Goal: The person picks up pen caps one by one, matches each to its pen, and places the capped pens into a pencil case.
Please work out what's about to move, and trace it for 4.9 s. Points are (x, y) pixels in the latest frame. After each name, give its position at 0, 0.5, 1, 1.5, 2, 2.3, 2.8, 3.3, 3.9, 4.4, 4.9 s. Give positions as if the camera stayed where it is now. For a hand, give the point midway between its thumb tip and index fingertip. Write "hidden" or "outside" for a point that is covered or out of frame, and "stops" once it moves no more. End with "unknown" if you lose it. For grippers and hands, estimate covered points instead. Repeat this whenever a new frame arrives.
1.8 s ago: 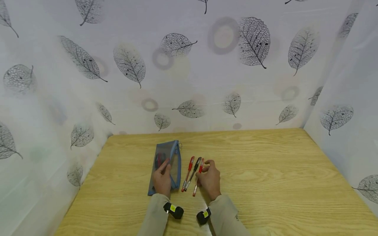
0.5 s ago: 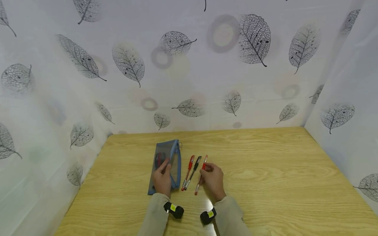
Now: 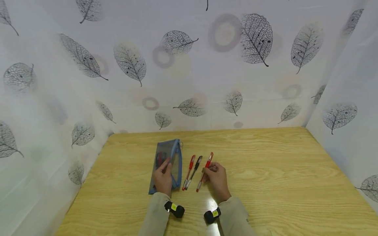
red gel pen: (204, 172) (203, 173) (195, 169) (183, 162) (175, 165) hidden hidden hidden hidden hidden hidden
right hand: (204, 168) (203, 166) (194, 163) (183, 157) (177, 162) (178, 161) (184, 157) (196, 156) (201, 160) (200, 162) (200, 163)

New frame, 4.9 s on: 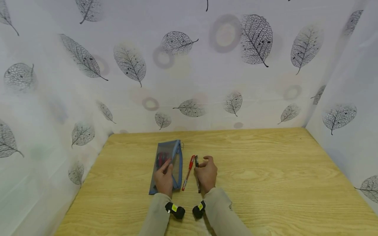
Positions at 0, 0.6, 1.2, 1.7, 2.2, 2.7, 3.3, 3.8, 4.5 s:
black gel pen: (198, 174) (199, 173) (201, 174) (200, 174) (202, 172) (200, 170) (185, 163) hidden hidden
right hand: (200, 163) (200, 163) (197, 165) (198, 164) (200, 164) (197, 160) (182, 156) (179, 159) (195, 159)

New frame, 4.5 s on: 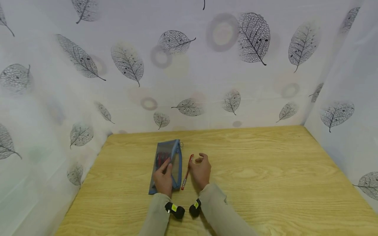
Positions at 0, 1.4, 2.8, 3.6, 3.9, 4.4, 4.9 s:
red gel pen: (187, 172) (194, 173) (196, 170) (190, 170) (186, 167) (180, 164) hidden
right hand: (194, 158) (195, 164) (197, 157) (192, 159) (187, 156) (181, 156) (180, 158)

